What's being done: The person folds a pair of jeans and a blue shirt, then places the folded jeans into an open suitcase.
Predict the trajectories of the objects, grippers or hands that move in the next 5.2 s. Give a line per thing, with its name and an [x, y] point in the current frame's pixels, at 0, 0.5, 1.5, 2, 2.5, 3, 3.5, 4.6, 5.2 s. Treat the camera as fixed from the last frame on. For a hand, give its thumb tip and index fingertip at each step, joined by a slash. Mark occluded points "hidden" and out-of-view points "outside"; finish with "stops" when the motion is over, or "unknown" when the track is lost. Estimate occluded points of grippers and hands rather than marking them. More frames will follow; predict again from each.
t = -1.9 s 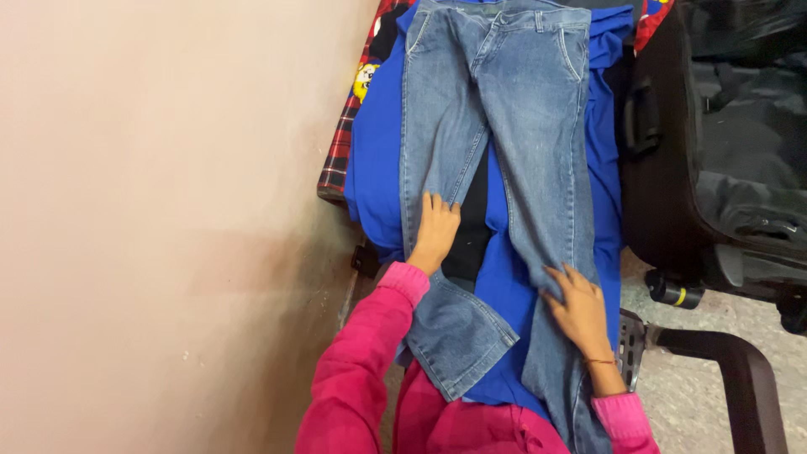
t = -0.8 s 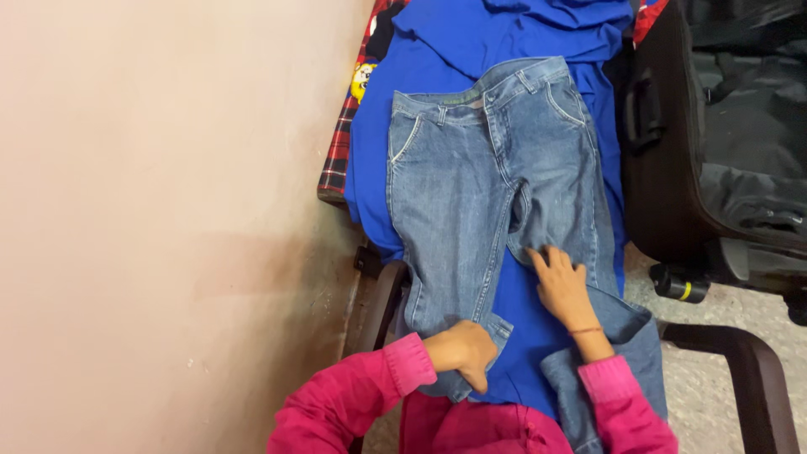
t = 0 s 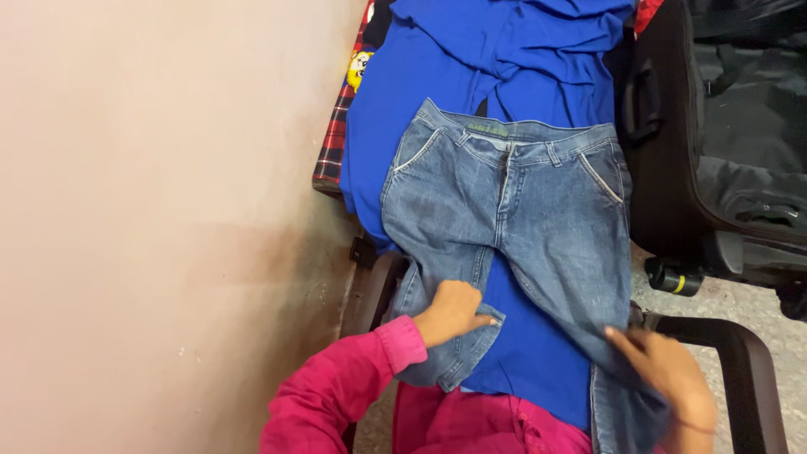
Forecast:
blue denim jeans: [504, 233] [502, 241] [497, 254] [499, 258] [500, 259] [503, 256] stops
left hand: [494, 328]/[469, 308] [443, 322]/[444, 302] [483, 227]/[510, 206] [489, 223]/[509, 209] stops
right hand: [607, 337]/[620, 336] [532, 246]/[541, 217] [515, 210]/[517, 190] [509, 195]/[511, 187] [508, 181]/[512, 175] [518, 175]/[525, 157] [523, 181]/[516, 177] [512, 182]/[520, 168] [512, 183]/[521, 173]

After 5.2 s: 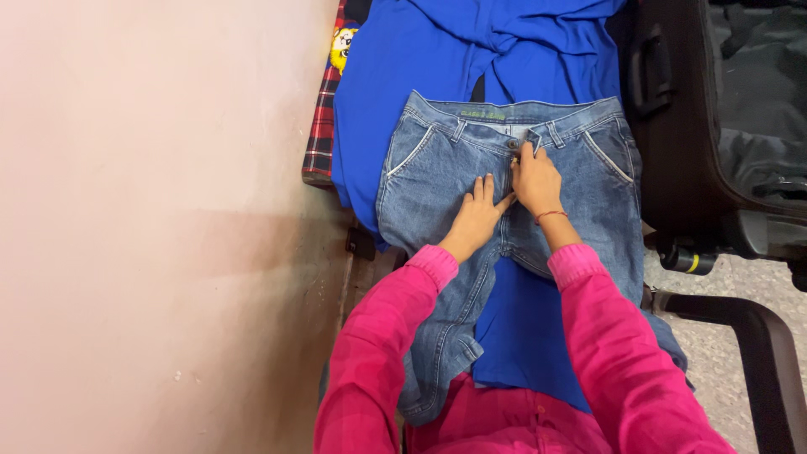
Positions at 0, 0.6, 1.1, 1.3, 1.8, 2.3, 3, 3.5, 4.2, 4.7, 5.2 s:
left hand: [490, 211]/[514, 189] [490, 211]/[514, 190] [494, 212]/[508, 198] [500, 205]/[503, 193] [516, 219]/[518, 196] [514, 268]/[515, 251] [495, 255]/[493, 243] [495, 262]/[487, 254] [495, 267]/[491, 257] [493, 255]/[488, 245] [492, 255]/[485, 251]
right hand: [513, 165]/[522, 154] [512, 169]/[517, 164] [520, 189]/[517, 179] [518, 224]/[522, 213] [517, 243]/[546, 218] [538, 237]/[566, 225] [519, 254]/[523, 250] [507, 265]/[514, 254] [506, 266]/[508, 252] [500, 265]/[505, 253] [498, 263]/[510, 254]

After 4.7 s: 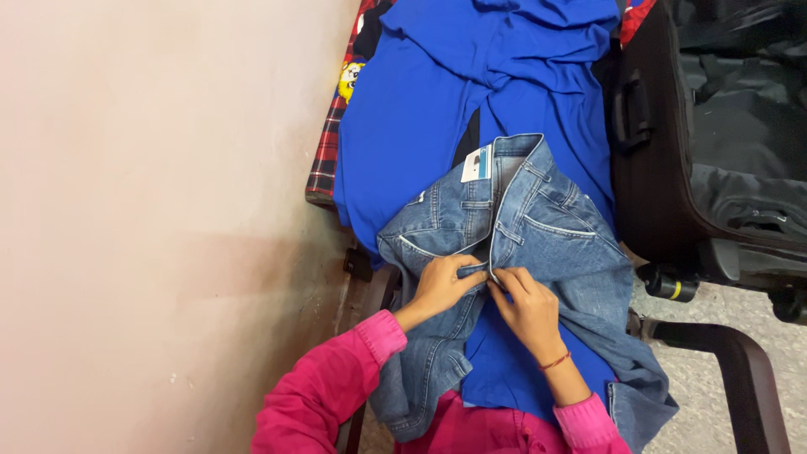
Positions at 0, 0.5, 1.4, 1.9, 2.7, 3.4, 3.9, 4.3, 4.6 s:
left hand: [485, 275]/[481, 266] [485, 275]/[478, 272] [482, 287]/[474, 281] [483, 301]/[508, 264] [512, 278]/[519, 252] [516, 281]/[521, 249] [517, 291]/[505, 259] stops
right hand: [492, 285]/[497, 273] [490, 283]/[502, 274] [487, 295]/[493, 283] [491, 292]/[499, 281] [513, 271]/[512, 261] [513, 271]/[515, 261] [518, 277]/[527, 262] [519, 276]/[520, 260] [517, 275]/[517, 266]

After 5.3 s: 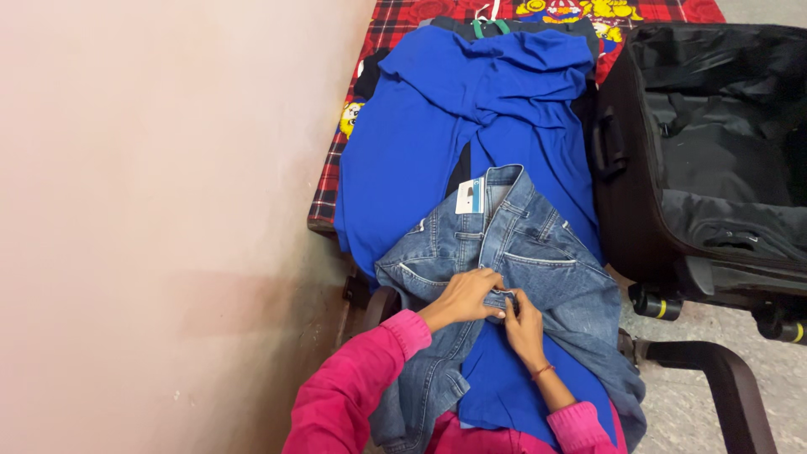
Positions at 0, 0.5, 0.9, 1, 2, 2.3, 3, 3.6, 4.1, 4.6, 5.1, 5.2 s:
right hand: [507, 299]/[507, 293] [510, 309]/[508, 305] [510, 309]/[509, 307] [515, 307]/[507, 305] [497, 319]/[493, 305] [497, 321]/[495, 309] [501, 315]/[497, 304] [497, 318]/[501, 319] [506, 311]/[506, 313] [503, 321]/[501, 312] [500, 320]/[500, 317] [498, 323]/[499, 318]

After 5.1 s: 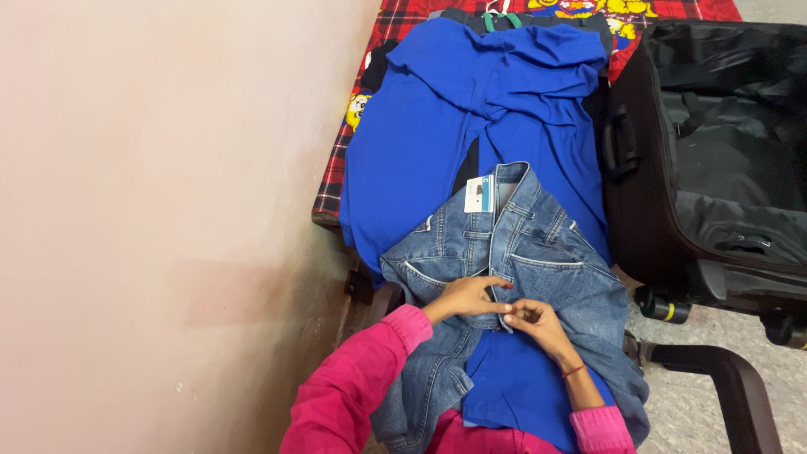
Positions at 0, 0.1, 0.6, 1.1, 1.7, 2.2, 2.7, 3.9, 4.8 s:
left hand: [508, 313]/[508, 287] [509, 304]/[506, 288] [496, 307]/[510, 288] [499, 306]/[511, 289] [500, 306]/[511, 289] [501, 301]/[510, 281] [447, 267]/[454, 220] [465, 251]/[489, 239] [466, 275]/[476, 247]
right hand: [507, 319]/[507, 315] [505, 321]/[506, 317] [495, 325]/[498, 322] [495, 324]/[502, 323] [498, 318]/[500, 320] [499, 315]/[500, 318] [506, 306]/[507, 306] [548, 270]/[560, 268] [553, 275]/[570, 250]

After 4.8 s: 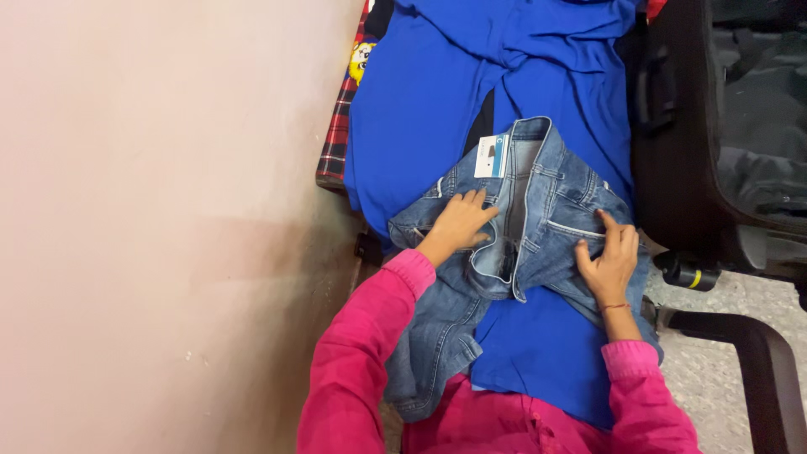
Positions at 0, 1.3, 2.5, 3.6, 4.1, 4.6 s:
left hand: [485, 239]/[497, 209] [447, 187]/[430, 171] [432, 161]/[425, 155] [497, 237]/[515, 216] [488, 222]/[501, 206] [419, 162]/[409, 155]
right hand: [580, 239]/[600, 212] [582, 231]/[597, 215] [669, 255]/[645, 270] [549, 203]/[556, 196] [594, 202]/[587, 219] [618, 212]/[639, 192]

